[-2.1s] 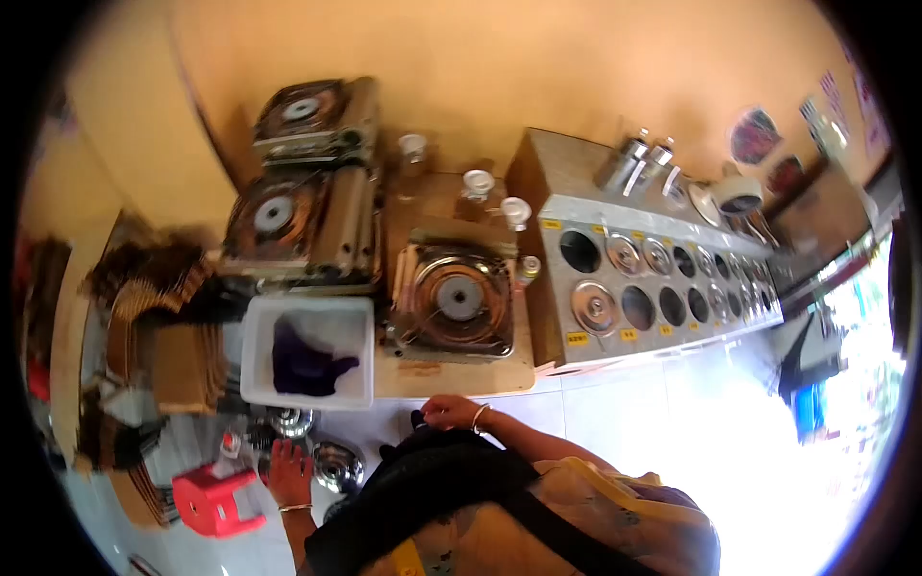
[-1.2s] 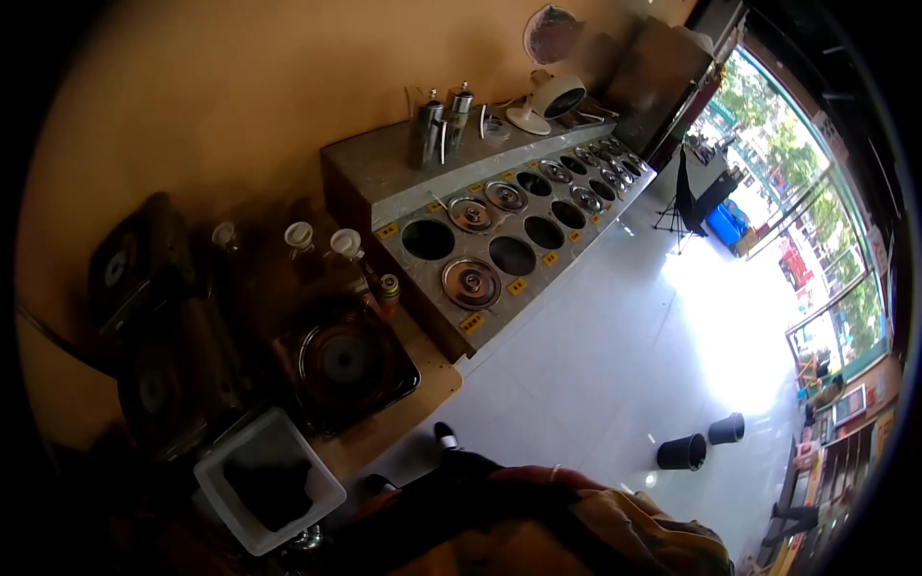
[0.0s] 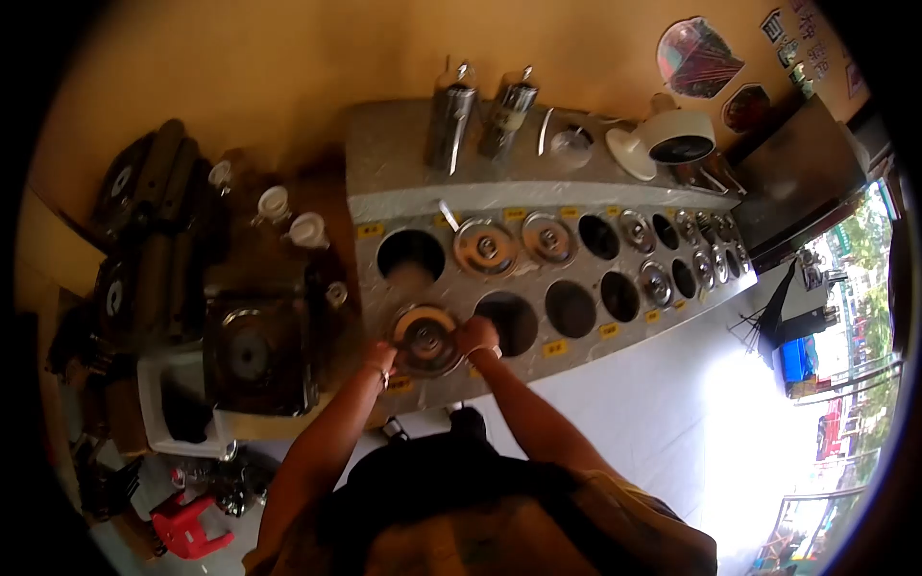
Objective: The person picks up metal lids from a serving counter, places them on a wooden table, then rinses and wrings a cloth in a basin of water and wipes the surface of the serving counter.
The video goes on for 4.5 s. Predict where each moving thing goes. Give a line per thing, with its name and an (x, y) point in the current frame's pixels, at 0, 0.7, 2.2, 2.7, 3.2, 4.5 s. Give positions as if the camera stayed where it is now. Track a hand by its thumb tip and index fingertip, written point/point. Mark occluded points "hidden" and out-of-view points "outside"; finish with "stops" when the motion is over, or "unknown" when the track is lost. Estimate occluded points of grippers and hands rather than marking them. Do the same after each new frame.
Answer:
steel pot with lid: (426, 340) (427, 334) (403, 379) (387, 465) outside outside
left hand: (398, 350)/(393, 343) (399, 342)/(391, 339) (382, 405)/(374, 402) (370, 480)/(359, 476) outside outside
right hand: (457, 330)/(466, 331) (457, 326)/(467, 327) (432, 343)/(437, 340) (407, 410)/(414, 401) (390, 560)/(391, 556) (487, 447)/(492, 446)

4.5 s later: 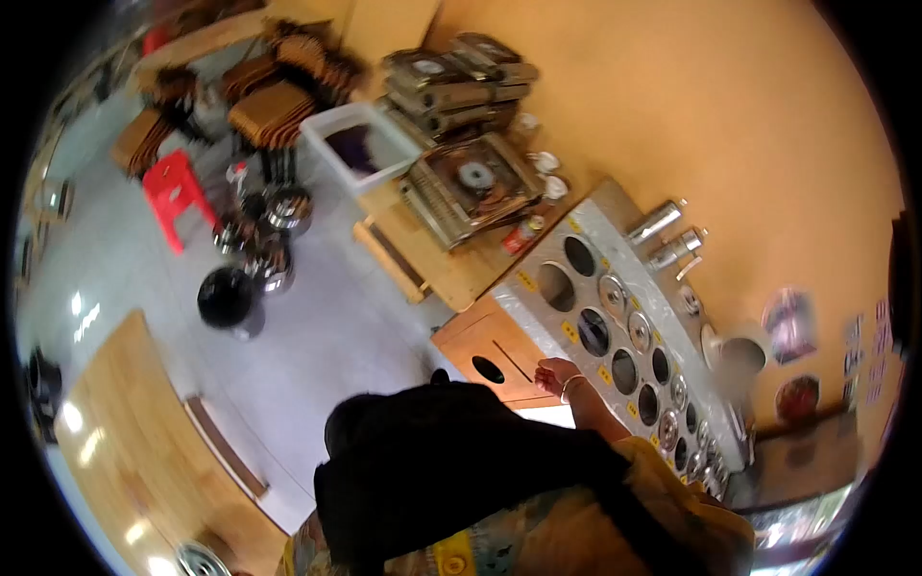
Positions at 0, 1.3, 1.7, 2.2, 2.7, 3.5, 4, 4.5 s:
steel pot with lid and ladle: (614, 297) (618, 294) (615, 296) (649, 266) (599, 239) (151, 461) (146, 470) hidden
left hand: (209, 510)/(210, 506) (604, 293)/(598, 291) (597, 296)/(594, 291) (634, 264)/(627, 262) (574, 252)/(564, 250) (166, 488)/(168, 495) (179, 445)/(182, 443) (424, 361)/(431, 359)
right hand: (543, 360)/(545, 364) (626, 297)/(630, 301) (625, 297)/(628, 301) (658, 276)/(659, 276) (610, 232)/(611, 230) (290, 362)/(295, 361) (481, 379)/(484, 384) (640, 373)/(640, 374)

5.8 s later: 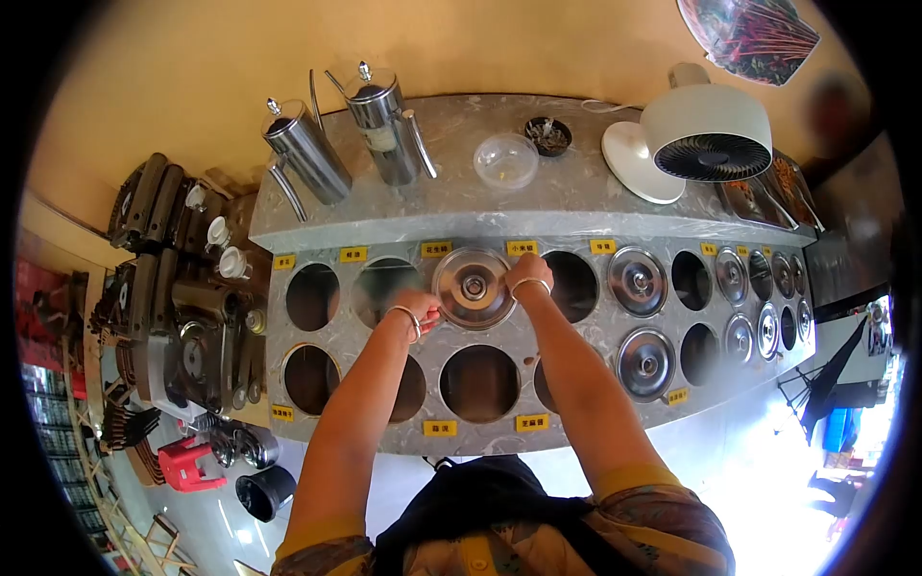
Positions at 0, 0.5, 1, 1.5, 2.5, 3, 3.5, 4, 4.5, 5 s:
steel pot with lid: (474, 287) (478, 283) (344, 435) outside outside stops
steel pot with lid: (645, 363) (645, 363) (645, 363) (645, 363) (645, 363) (645, 363) (639, 367) (634, 363) (631, 366) (624, 419)
left hand: (438, 300)/(436, 304) (447, 293)/(437, 295) (322, 462)/(314, 457) outside outside (394, 531)/(399, 530) (616, 383)/(615, 382) (589, 377)/(586, 366) (614, 367)/(612, 364) (597, 457)/(581, 450)
right hand: (515, 274)/(521, 269) (511, 269)/(516, 273) (367, 401)/(373, 388) outside outside (566, 460)/(562, 452) (648, 382)/(668, 369) (670, 370)/(677, 359) (663, 355)/(666, 349) (654, 392)/(659, 386)

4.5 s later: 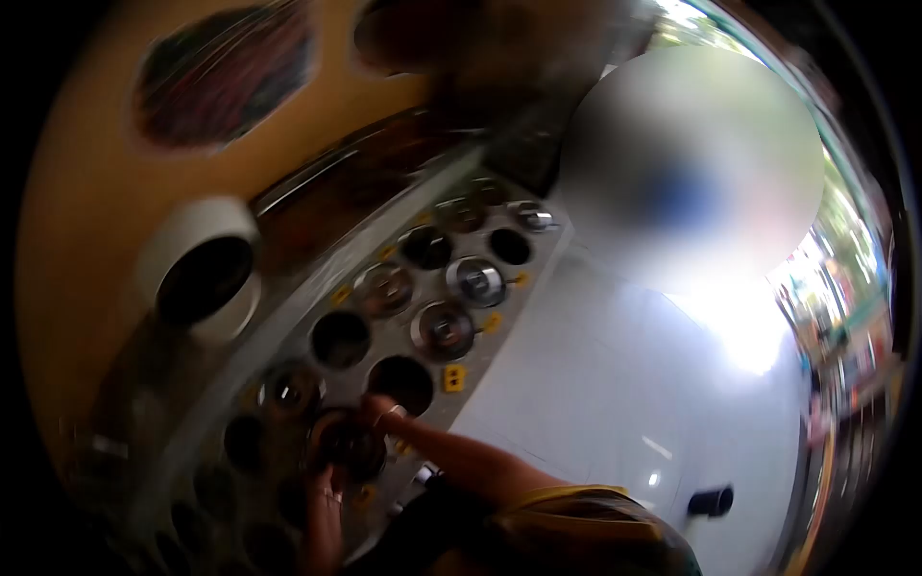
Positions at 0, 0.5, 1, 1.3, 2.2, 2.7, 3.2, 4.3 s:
steel pot with lid: (346, 446) (317, 520) outside outside outside stops
left hand: (330, 461)/(329, 459) (322, 556)/(319, 555) outside outside outside outside outside (280, 415)/(277, 415)
right hand: (357, 418)/(362, 407) (302, 491)/(302, 485) outside outside outside outside (389, 446)/(392, 450) (295, 357)/(297, 352)

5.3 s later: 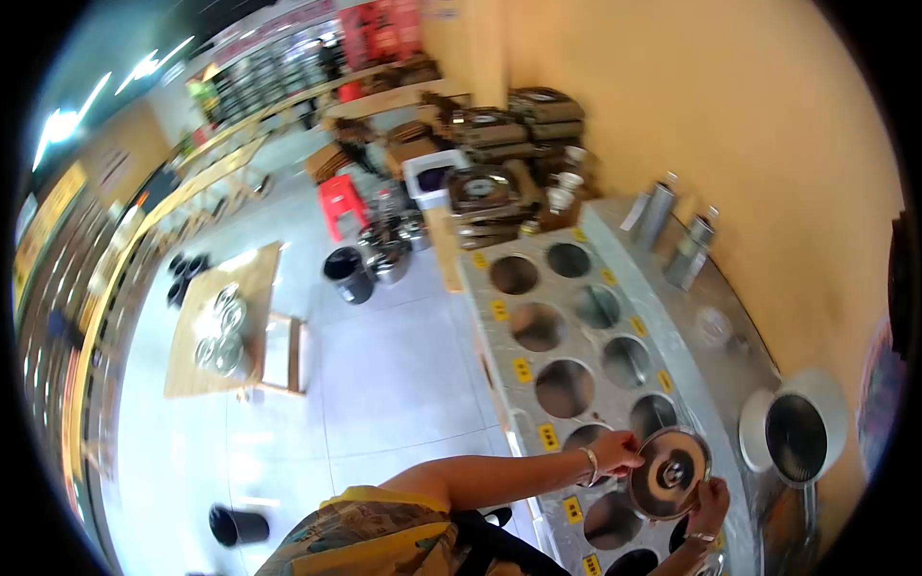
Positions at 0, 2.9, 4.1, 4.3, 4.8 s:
left hand: (643, 461)/(639, 452) (318, 482)/(323, 485) outside outside outside
right hand: (705, 479)/(705, 484) (312, 567)/(318, 562) outside stops

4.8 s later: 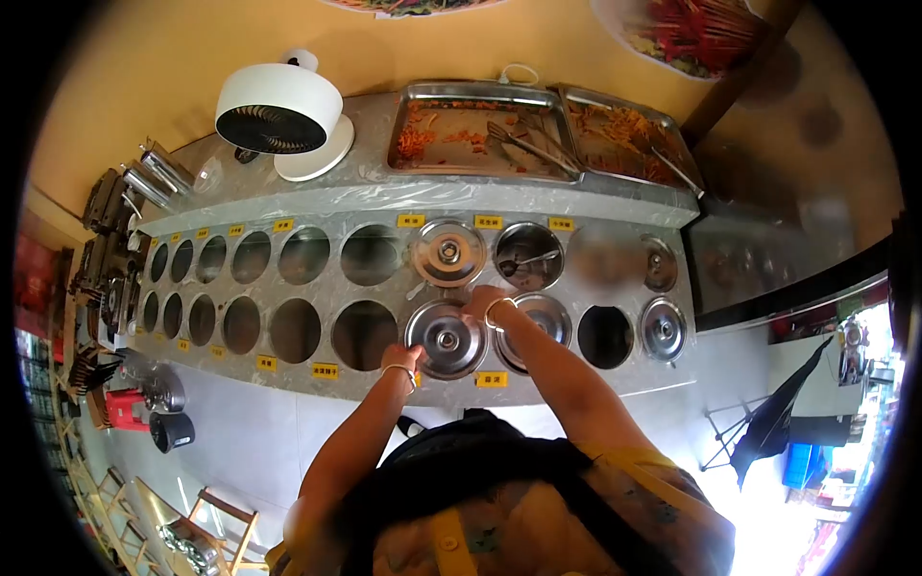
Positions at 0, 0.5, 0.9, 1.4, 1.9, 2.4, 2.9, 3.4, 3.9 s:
steel pot with lid: (447, 340) (328, 434) outside outside outside outside hidden hidden hidden
left hand: (421, 345)/(416, 350) (356, 399)/(352, 395) (250, 528)/(250, 527) outside outside outside outside (276, 547)/(276, 547) (421, 478)/(426, 476)
right hand: (467, 315)/(476, 306) (400, 334)/(413, 330) (243, 467)/(250, 462) (197, 559)/(199, 556) (197, 564)/(198, 561) (230, 538)/(234, 538) (262, 574)/outside outside/(414, 575) (510, 533)/(511, 529)

